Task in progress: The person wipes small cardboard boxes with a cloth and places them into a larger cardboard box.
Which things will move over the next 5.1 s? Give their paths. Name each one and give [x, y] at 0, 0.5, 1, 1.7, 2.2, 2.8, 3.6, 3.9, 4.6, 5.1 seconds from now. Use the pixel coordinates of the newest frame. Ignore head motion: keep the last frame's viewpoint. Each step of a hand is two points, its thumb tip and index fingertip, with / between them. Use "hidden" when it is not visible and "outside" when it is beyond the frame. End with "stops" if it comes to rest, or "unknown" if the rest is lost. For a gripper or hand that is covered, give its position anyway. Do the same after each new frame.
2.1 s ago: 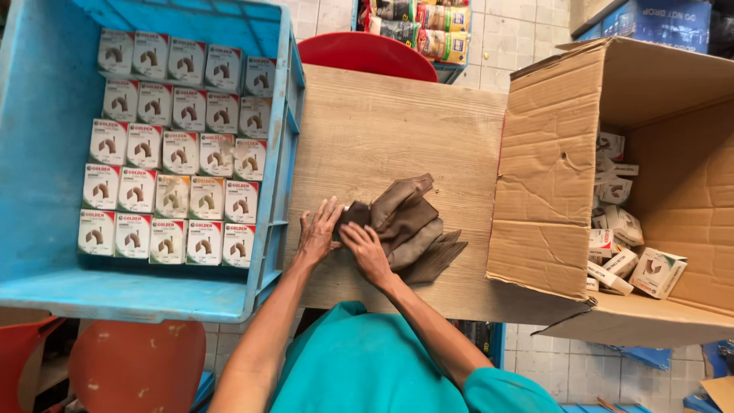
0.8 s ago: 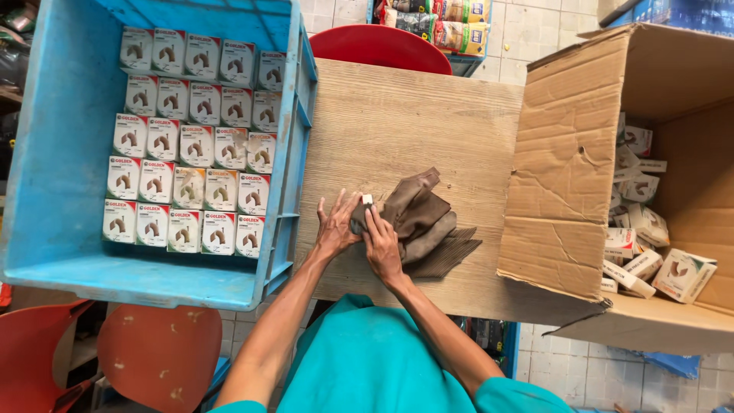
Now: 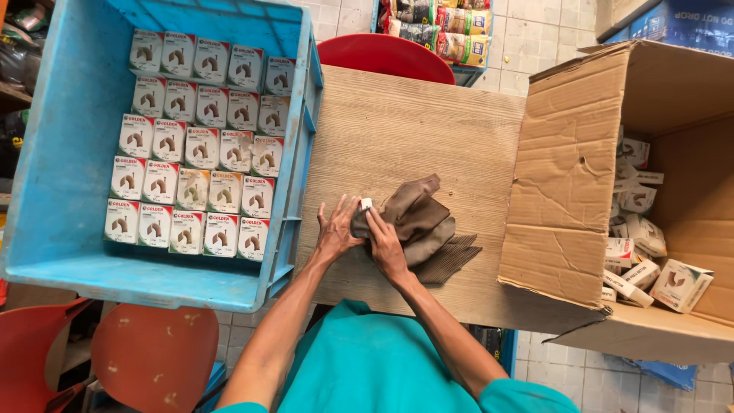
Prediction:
brown cloth: [420, 229] [424, 234] [424, 237] [418, 233] [419, 231] [422, 230] [415, 232] [417, 233] [426, 240] [437, 238]
left hand: [365, 242]/[358, 198] [371, 249]/[365, 202] [352, 249]/[352, 206] [348, 252]/[352, 207] [349, 250]/[352, 206] [352, 249]/[352, 204] [348, 247]/[351, 206] [351, 247]/[352, 204] [367, 247]/[366, 201] [369, 246]/[371, 202]
right hand: [369, 232]/[365, 214] [381, 233]/[380, 220] [398, 225]/[397, 210] [363, 250]/[352, 236] [368, 241]/[357, 226] [393, 229]/[385, 211] [362, 240]/[354, 229] [390, 253]/[376, 240] [439, 235]/[430, 227] [379, 216]/[377, 207]

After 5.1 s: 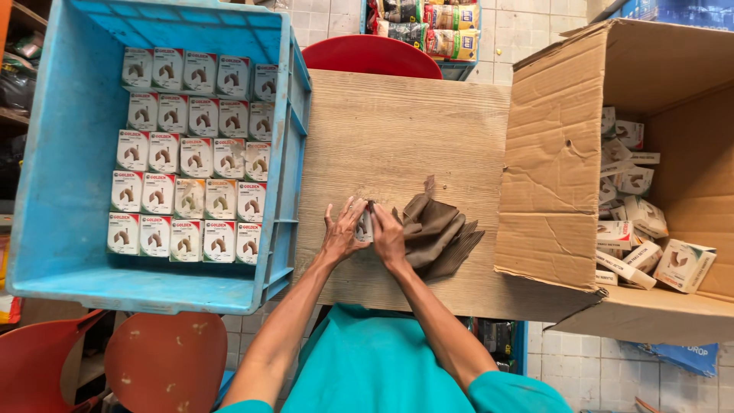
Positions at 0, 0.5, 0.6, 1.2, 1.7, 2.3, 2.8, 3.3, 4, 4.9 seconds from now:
small white Golden product box: [365, 223] [365, 222] [367, 223] [368, 225] [387, 223] [281, 193] [235, 138] [269, 90] [263, 84] [263, 84]
left hand: [367, 245]/[366, 202] [368, 243]/[363, 202] [368, 245]/[365, 203] [368, 247]/[372, 206] [369, 243]/[375, 201] [273, 229]/[251, 161] [226, 163]/[216, 111] [265, 117]/[253, 76] [228, 128]/[225, 99] [637, 250]/[678, 242]
right hand: [373, 215]/[371, 206] [375, 235]/[369, 218] [382, 251]/[374, 233] [382, 245]/[387, 233] [396, 231]/[403, 203] [296, 229]/[293, 151] [235, 142]/[244, 108] [277, 102]/[279, 93] [258, 149]/[263, 121] [654, 263]/[676, 243]

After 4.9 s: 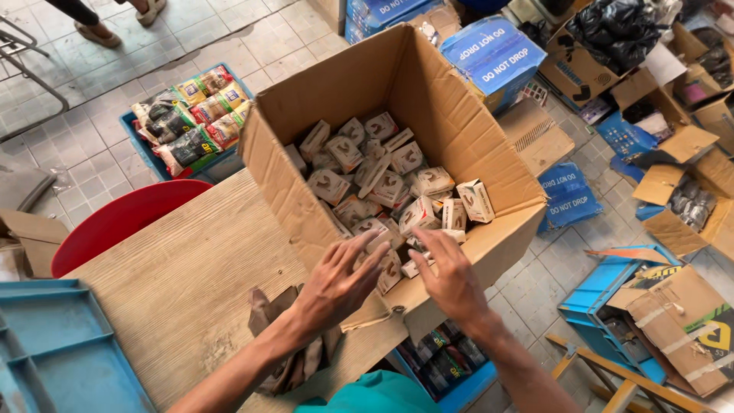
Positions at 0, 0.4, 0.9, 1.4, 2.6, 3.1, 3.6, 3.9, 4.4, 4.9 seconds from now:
brown cloth: [292, 342] [292, 342] [292, 342] [292, 342] [292, 342] [292, 342] [292, 342] [292, 342] [293, 326] [275, 345]
small white Golden product box: [344, 153] [344, 153] [341, 147] [332, 151] [382, 162] [371, 200] [241, 311] [225, 375] [238, 378] [240, 373]
left hand: [378, 267]/[391, 245] [385, 207]/[398, 190] [318, 165]/[308, 149] [325, 172]/[303, 149] [348, 162]/[365, 118] [373, 239]/[351, 165] [244, 358]/[206, 289] outside/[199, 364] [243, 408]/[210, 371] [250, 406]/[216, 373]
right hand: [410, 254]/[410, 229] [424, 213]/[411, 185] [339, 138]/[340, 127] [332, 138]/[326, 118] [400, 172]/[391, 158] [383, 223]/[375, 199] [262, 344]/[230, 269] [242, 401]/[212, 351] [293, 388]/[268, 376] [237, 406]/[224, 396]

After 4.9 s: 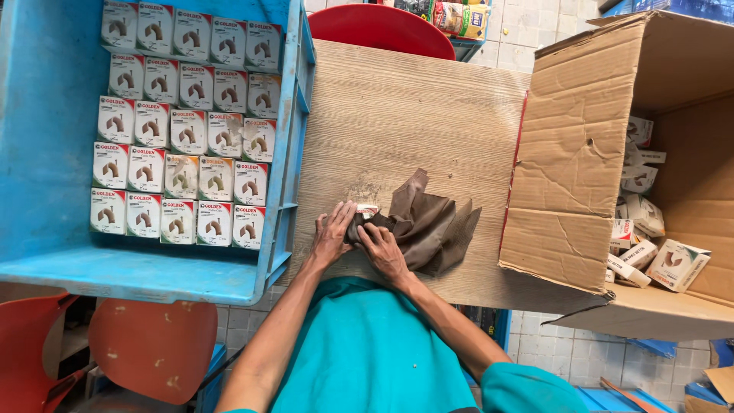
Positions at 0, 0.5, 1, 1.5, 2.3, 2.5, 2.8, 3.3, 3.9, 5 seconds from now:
brown cloth: [425, 226] [433, 222] [433, 218] [432, 220] [431, 216] [433, 217] [432, 214] [432, 214] [432, 212] [426, 220]
right hand: [358, 242]/[357, 227] [414, 180]/[417, 166] [370, 221]/[369, 214] [372, 209]/[375, 205] [370, 217]/[370, 211] [379, 204]/[379, 199] [370, 214]/[371, 210] [364, 211]/[365, 207] [373, 211]/[374, 207] [371, 240]/[362, 229]

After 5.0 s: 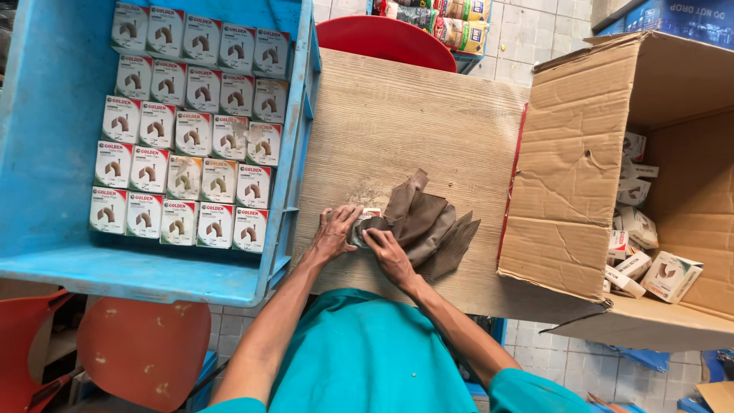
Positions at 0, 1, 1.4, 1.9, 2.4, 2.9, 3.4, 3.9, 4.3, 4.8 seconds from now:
brown cloth: [425, 226] [429, 222] [427, 225] [427, 230] [428, 229] [430, 243] [447, 240] [439, 241] stops
left hand: [352, 252]/[361, 208] [353, 251]/[362, 206] [353, 251]/[362, 207] [353, 250]/[361, 206] [353, 251]/[362, 205] [370, 253]/[374, 204] [374, 250]/[378, 204] [371, 253]/[369, 205] [370, 250]/[368, 204] [365, 251]/[364, 203]
right hand: [370, 245]/[362, 234] [368, 224]/[367, 219] [371, 237]/[363, 231] [375, 231]/[366, 227] [380, 237]/[367, 223] [472, 226]/[463, 217] [406, 216]/[402, 210] [385, 222]/[377, 209] [390, 252]/[375, 239] [386, 252]/[377, 245]

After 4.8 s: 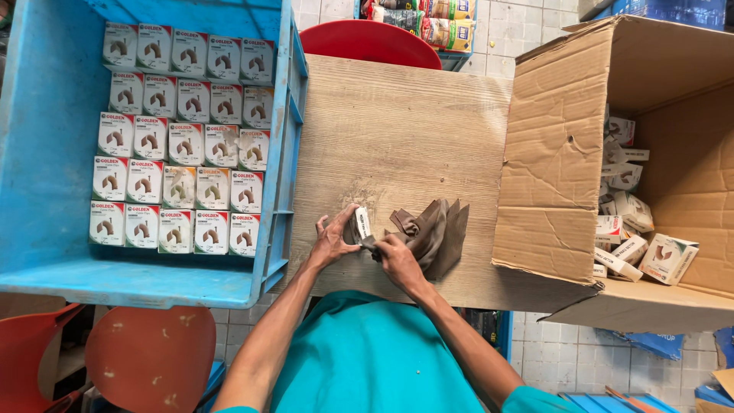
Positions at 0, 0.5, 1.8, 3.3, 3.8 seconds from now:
left hand: [361, 252]/[356, 204] [350, 251]/[343, 206] [344, 251]/[345, 208] [359, 251]/[367, 207] [361, 246]/[367, 200]
right hand: [380, 251]/[372, 245] [373, 250]/[360, 239] [368, 225]/[358, 212] [427, 238]/[422, 232] [385, 214]/[383, 207]

